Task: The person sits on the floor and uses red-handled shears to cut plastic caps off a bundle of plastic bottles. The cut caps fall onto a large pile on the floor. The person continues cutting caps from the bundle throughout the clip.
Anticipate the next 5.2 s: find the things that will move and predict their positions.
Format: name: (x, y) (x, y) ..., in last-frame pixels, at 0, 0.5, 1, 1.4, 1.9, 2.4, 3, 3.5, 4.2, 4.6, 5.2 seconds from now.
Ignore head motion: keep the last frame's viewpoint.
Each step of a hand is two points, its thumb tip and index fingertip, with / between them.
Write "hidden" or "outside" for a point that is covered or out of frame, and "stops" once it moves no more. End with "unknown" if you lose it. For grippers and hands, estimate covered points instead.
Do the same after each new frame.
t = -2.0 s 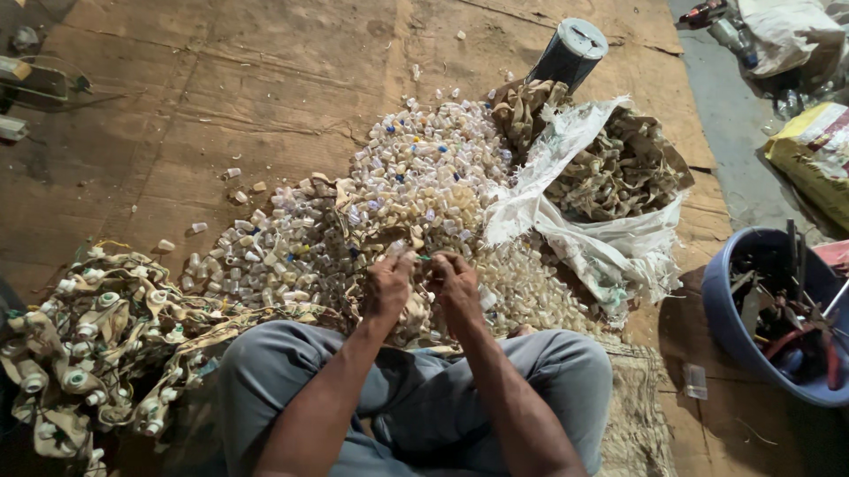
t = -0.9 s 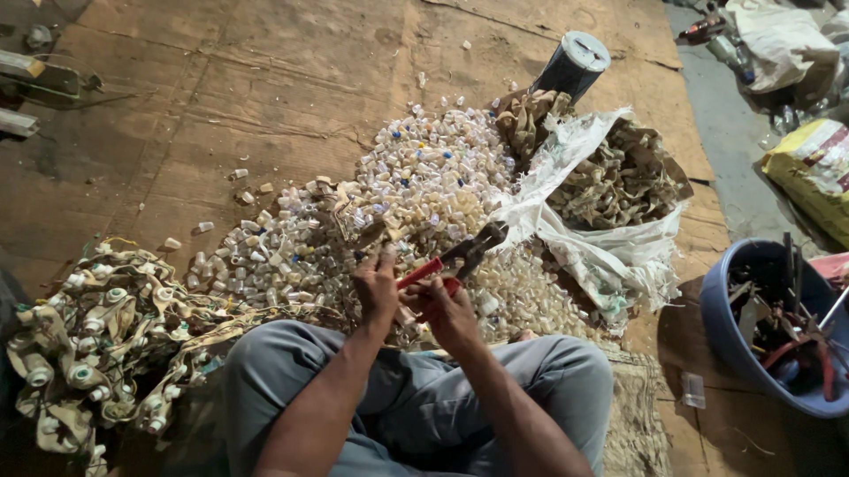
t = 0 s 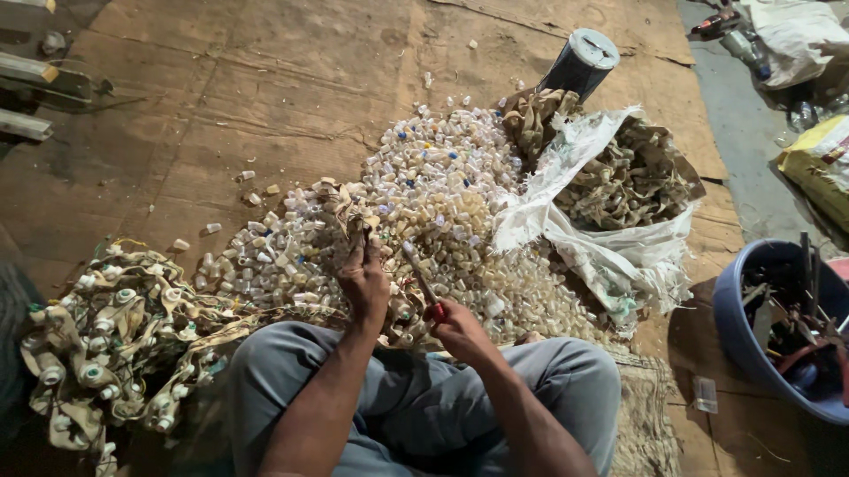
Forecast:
red-handled shears: (427, 291) (428, 287) (421, 287) (443, 278) (449, 284) (447, 304) (447, 304) (446, 287) (443, 274) (483, 260) (430, 287)
tangled beige strip bundle with plastic caps: (389, 282) (397, 280) (396, 282) (395, 283) (403, 289) (420, 293) (415, 295) (406, 297) (399, 291) stops
left hand: (374, 241)/(368, 229) (393, 249)/(389, 245) (372, 244)/(376, 237) (379, 247)/(386, 239) (397, 258)/(395, 236) (416, 279)/(422, 269) (417, 266)/(397, 281) (396, 253)/(395, 260) (378, 252)/(385, 257) (378, 246)/(384, 254) (383, 246)/(386, 253)
right hand: (435, 325)/(431, 320) (431, 323)/(427, 316) (415, 310)/(422, 323) (434, 290)/(436, 305) (446, 300)/(449, 304) (438, 259)/(434, 254) (438, 276)/(434, 261) (444, 302)/(464, 289) (432, 282)/(419, 289) (468, 277)/(471, 271) (449, 320)/(438, 312)

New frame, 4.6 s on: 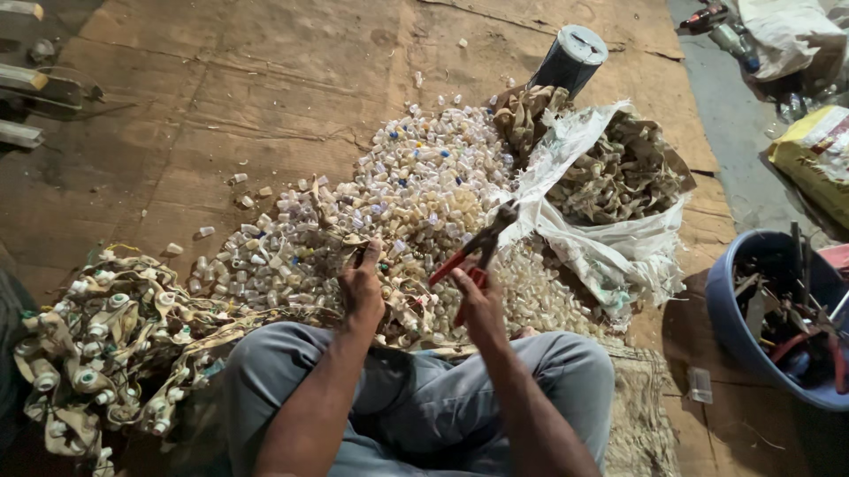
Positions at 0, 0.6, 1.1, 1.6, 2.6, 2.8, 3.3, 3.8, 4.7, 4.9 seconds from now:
red-handled shears: (474, 254) (422, 282) (424, 282) (419, 282) (446, 286) (453, 307) (453, 307) (453, 307) (457, 259) (432, 283)
tangled beige strip bundle with plastic caps: (397, 291) (396, 290) (397, 290) (389, 290) (403, 293) (417, 293) (411, 296) (407, 289) (395, 285) (393, 284)
left hand: (372, 245)/(378, 253) (377, 245)/(380, 252) (384, 249)/(371, 255) (360, 239)/(369, 251) (403, 264)/(410, 272) (422, 284)/(425, 289) (413, 269)/(416, 269) (410, 266)/(412, 267) (385, 247)/(386, 247) (377, 254)/(377, 251)
right hand: (461, 274)/(464, 268) (444, 317)/(433, 309) (440, 303)/(437, 292) (416, 303)/(426, 324) (453, 286)/(466, 274) (447, 265)/(440, 254) (426, 282)/(420, 270) (444, 265)/(443, 254) (460, 271)/(460, 275) (430, 286)/(426, 285)

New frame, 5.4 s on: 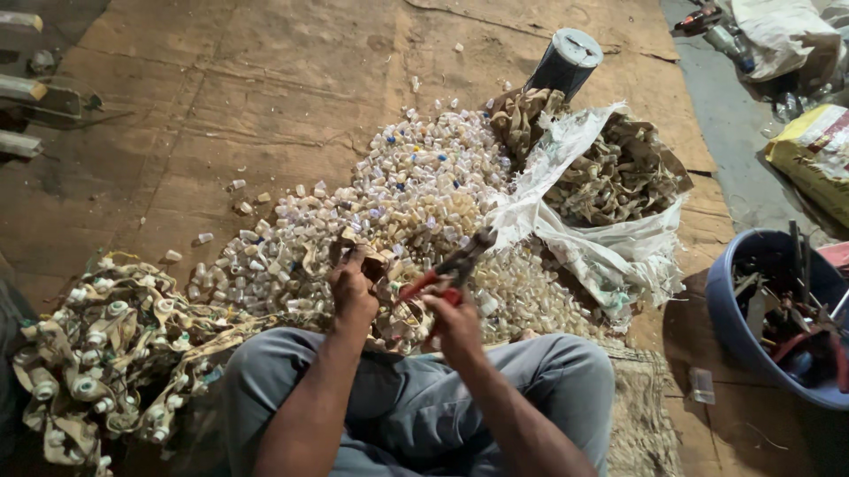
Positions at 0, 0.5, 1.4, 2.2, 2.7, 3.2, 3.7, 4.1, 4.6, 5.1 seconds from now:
red-handled shears: (446, 272) (427, 286) (427, 285) (398, 285) (414, 276) (410, 284) (434, 310) stops
tangled beige strip bundle with plastic caps: (393, 291) (393, 292) (393, 289) (385, 277) (388, 285) (388, 283) (410, 283) (406, 294) stops
left hand: (361, 246)/(364, 248) (376, 250)/(379, 253) (378, 250)/(382, 250) (361, 248)/(353, 236) (356, 256)/(350, 244) (366, 250)/(364, 238) (404, 269)/(410, 255) (413, 263)/(413, 263) (416, 268)/(413, 259) (398, 257)/(394, 249)
right hand: (429, 297)/(435, 283) (450, 308)/(446, 303) (430, 298)/(440, 299) (407, 311)/(410, 320) (423, 287)/(430, 306) (435, 294)/(434, 299) (441, 261)/(441, 254) (427, 283)/(420, 267) (428, 278)/(422, 269) (450, 283)/(458, 273)

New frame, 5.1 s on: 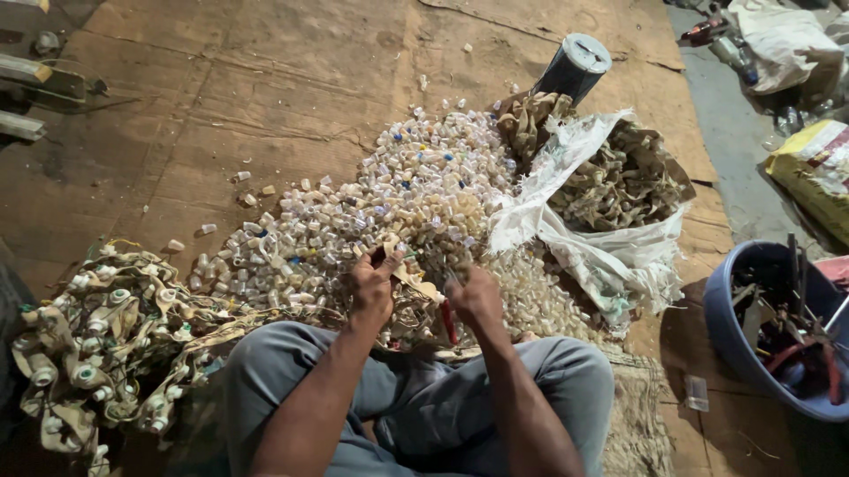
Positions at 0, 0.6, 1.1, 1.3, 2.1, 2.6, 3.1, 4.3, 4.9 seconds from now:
red-handled shears: (446, 299) (452, 274) (437, 268) (434, 270) (441, 295) (423, 295) (425, 291) (425, 279) (437, 286)
tangled beige strip bundle with plastic caps: (406, 289) (398, 290) (391, 290) (385, 286) (393, 290) (391, 292) (394, 292) (385, 289) (408, 285)
left hand: (398, 254)/(394, 246) (386, 247)/(381, 243) (377, 246)/(372, 244) (361, 249)/(356, 248) (379, 244)/(362, 236) (387, 245)/(377, 238) (391, 247)/(380, 237) (372, 248)/(368, 239) (401, 273)/(407, 264)
right hand: (449, 280)/(457, 271) (450, 275)/(449, 286) (425, 288)/(410, 291) (423, 284)/(404, 291) (443, 330)/(434, 313) (428, 338)/(422, 321) (423, 328)/(432, 301) (420, 294)/(420, 294) (448, 258)/(445, 248)

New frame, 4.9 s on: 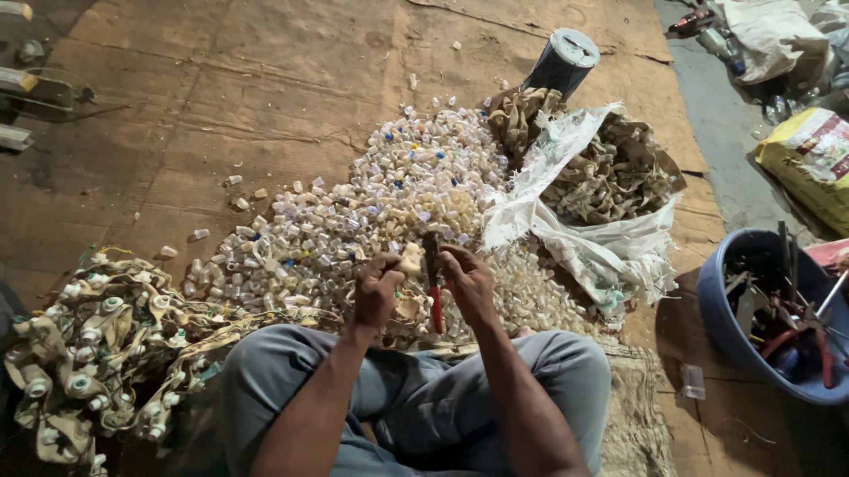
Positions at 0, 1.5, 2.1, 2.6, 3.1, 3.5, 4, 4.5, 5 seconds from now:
red-handled shears: (434, 285) (435, 285) (450, 263) (426, 278) (433, 286) (431, 290) (429, 291) (425, 287) (435, 277)
tangled beige strip bundle with plastic caps: (405, 285) (396, 295) (390, 297) (385, 294) (394, 295) (393, 293) (393, 294) (392, 289) (386, 290)
left hand: (398, 273)/(404, 264) (393, 259)/(378, 248) (383, 253)/(371, 244) (365, 247)/(358, 243) (381, 251)/(379, 245) (384, 252)/(381, 247) (386, 255)/(384, 249) (383, 248)/(368, 239) (367, 242)/(353, 233)
right hand: (445, 257)/(441, 247) (435, 301)/(449, 304) (432, 286)/(426, 278) (408, 306)/(399, 301) (457, 315)/(447, 309) (453, 325)/(442, 316) (434, 319)/(440, 295) (426, 306)/(426, 313) (430, 287)/(434, 303)

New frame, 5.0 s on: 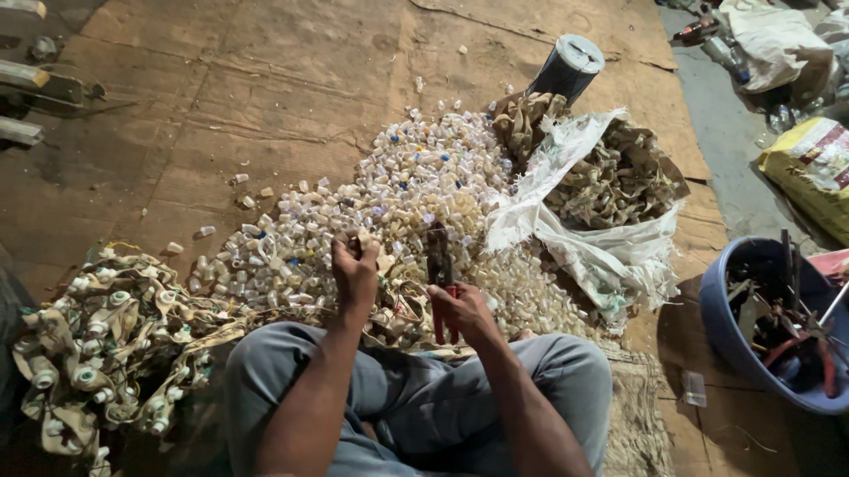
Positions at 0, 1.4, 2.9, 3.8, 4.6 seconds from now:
red-handled shears: (440, 280) (457, 338) (439, 276) (419, 302) (420, 301)
tangled beige strip bundle with plastic caps: (391, 291) (414, 287) (389, 295) stops
left hand: (374, 244)/(361, 234) (425, 275)/(405, 262) (384, 253)/(362, 236) (383, 255)/(366, 233) (384, 256)/(368, 233)
right hand: (435, 290)/(438, 305) (448, 286)/(431, 270) (435, 300)/(440, 302) (424, 328)/(426, 324) (425, 334)/(428, 324)

